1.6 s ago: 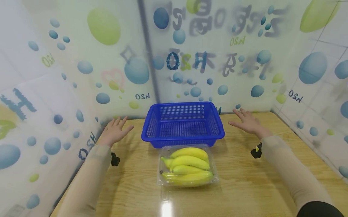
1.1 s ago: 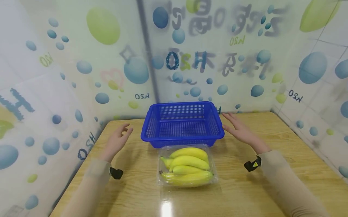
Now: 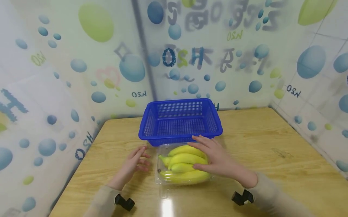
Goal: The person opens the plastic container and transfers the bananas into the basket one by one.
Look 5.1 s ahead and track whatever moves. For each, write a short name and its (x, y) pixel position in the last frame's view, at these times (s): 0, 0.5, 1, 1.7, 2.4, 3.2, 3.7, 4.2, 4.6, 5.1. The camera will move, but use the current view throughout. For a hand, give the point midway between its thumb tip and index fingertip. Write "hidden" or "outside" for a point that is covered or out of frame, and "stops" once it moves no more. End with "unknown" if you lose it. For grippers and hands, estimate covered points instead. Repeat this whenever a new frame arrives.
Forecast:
left hand: (144, 148) (154, 155) (155, 156) (154, 157) (154, 158) (154, 160) stops
right hand: (188, 155) (173, 167) (162, 172) (161, 174) (162, 173) (163, 175) (162, 174) stops

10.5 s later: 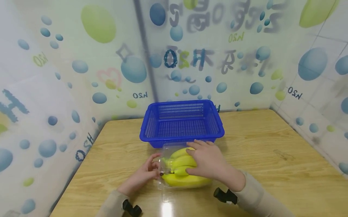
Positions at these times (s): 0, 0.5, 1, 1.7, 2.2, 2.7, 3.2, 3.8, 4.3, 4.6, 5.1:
clear plastic clamshell container: (188, 165) (188, 167) (186, 170) (185, 170) (185, 172) (189, 173) (195, 177) (197, 180) (196, 177) stops
left hand: (157, 165) (157, 166) (157, 169) (156, 168) (156, 168) (154, 168) (156, 161) (159, 154) (159, 146) (155, 148) (150, 155)
right hand: (183, 161) (184, 157) (185, 152) (188, 140) (196, 137) (210, 138) (224, 149) (235, 173) (232, 174) stops

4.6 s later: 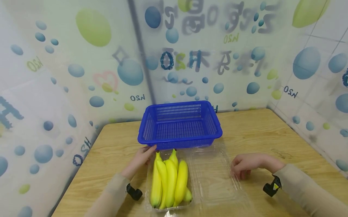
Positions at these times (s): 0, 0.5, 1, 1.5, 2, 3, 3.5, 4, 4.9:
yellow banana: (182, 181) (182, 181) (182, 181) (182, 181) (182, 181) (175, 180) (175, 180) (177, 178) (176, 176)
left hand: (153, 151) (148, 158) (149, 156) (148, 157) (148, 158) (148, 158) stops
right hand: (232, 175) (230, 175) (227, 167) (195, 160) (180, 171) (178, 179) stops

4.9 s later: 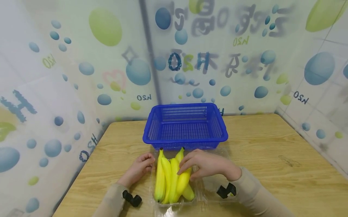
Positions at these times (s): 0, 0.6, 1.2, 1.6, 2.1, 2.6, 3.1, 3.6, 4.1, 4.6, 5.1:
yellow banana: (184, 177) (185, 175) (188, 172) (189, 169) (190, 164) (191, 158) (193, 150) (192, 143) (194, 135) (195, 130) (197, 129)
right hand: (181, 177) (182, 175) (186, 170) (187, 167) (189, 162) (190, 156) (192, 150) (191, 143) (194, 134) (195, 129) (196, 128)

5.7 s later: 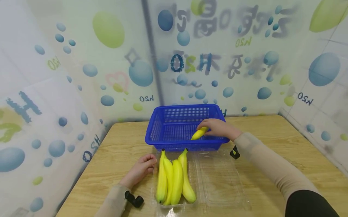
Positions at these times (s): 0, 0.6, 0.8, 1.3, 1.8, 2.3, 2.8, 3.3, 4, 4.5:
yellow banana: (200, 133) (201, 135) (202, 135) (204, 137) (207, 137) (210, 135) stops
right hand: (198, 133) (198, 136) (198, 137) (199, 139) (201, 141) (199, 135) (185, 142) (172, 174) (169, 187) (171, 187)

